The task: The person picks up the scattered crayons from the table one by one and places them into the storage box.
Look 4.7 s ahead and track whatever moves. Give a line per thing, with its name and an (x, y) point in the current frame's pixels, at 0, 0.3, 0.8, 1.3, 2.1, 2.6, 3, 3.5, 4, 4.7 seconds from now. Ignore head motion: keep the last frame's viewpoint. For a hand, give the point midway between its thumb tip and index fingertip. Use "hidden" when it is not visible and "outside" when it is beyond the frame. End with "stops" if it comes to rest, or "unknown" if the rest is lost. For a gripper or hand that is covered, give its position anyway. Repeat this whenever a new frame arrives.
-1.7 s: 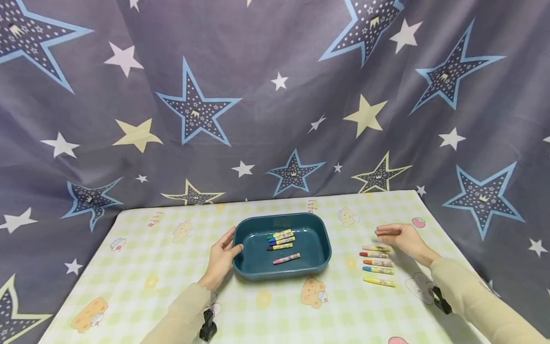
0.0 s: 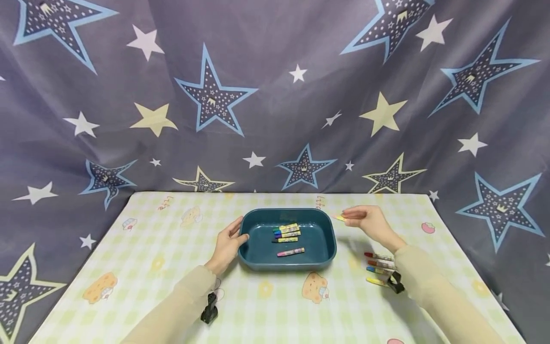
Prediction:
peach crayon: (345, 219) (316, 218) (291, 231) (288, 240) (291, 247) stops
right hand: (335, 217) (311, 217) (285, 229) (282, 238) (283, 227) (290, 216) (320, 210) (357, 223) (372, 242) (371, 251)

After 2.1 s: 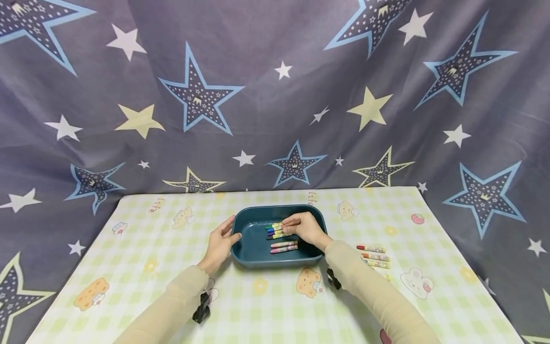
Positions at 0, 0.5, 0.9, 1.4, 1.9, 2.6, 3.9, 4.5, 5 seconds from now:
red crayon: (370, 248) (370, 248) (370, 248) (370, 248) (370, 248) (371, 249) (342, 216) (304, 223) (285, 227)
right hand: (275, 225) (282, 213) (311, 206) (348, 217) (364, 235) (363, 244) (336, 213) (299, 220) (281, 222)

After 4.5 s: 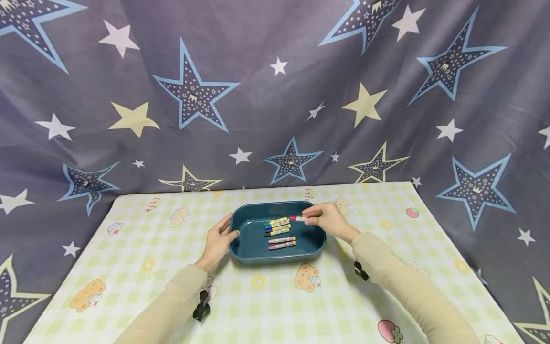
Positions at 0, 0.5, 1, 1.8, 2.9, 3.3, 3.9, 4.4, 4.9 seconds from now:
red crayon: (302, 219) (283, 224) (281, 233) stops
right hand: (296, 217) (279, 219) (276, 230) (273, 224) (350, 222) (366, 239) (365, 245) stops

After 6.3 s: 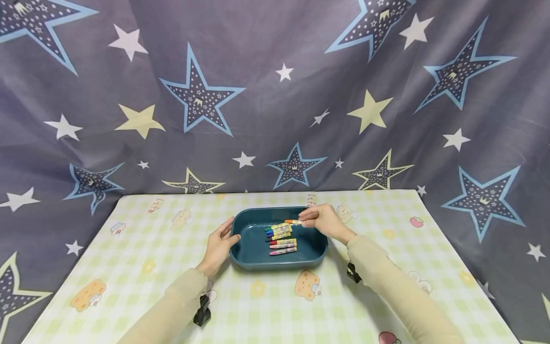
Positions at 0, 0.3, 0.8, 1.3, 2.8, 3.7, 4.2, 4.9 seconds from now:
orange crayon: (297, 222) (287, 225) (282, 235) stops
light blue crayon: (373, 266) (373, 266) (373, 266) (373, 266) (373, 266) (371, 264) (371, 261) (352, 243)
right hand: (293, 220) (285, 223) (277, 232) (277, 234) (333, 224) (361, 259) (361, 259) (345, 240)

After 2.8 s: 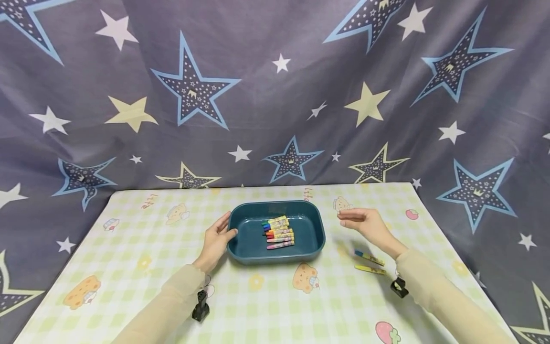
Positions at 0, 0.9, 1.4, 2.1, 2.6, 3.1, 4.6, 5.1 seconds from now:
light blue crayon: (370, 257) (368, 256) (368, 253) (349, 236) (300, 228) (281, 245) hidden hidden
right hand: (330, 217) (357, 252) (358, 251) (342, 233) (293, 225) (275, 242) (307, 217) (353, 246)

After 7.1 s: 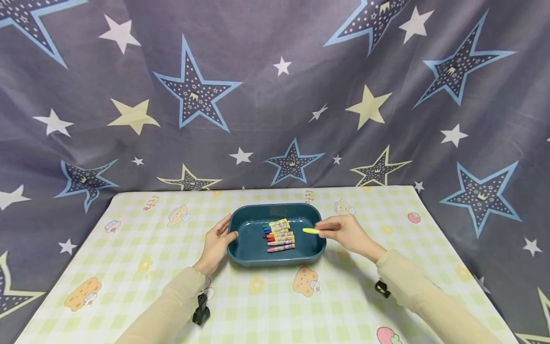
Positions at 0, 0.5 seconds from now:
yellow crayon: (315, 231) (280, 243)
right hand: (310, 229) (275, 239)

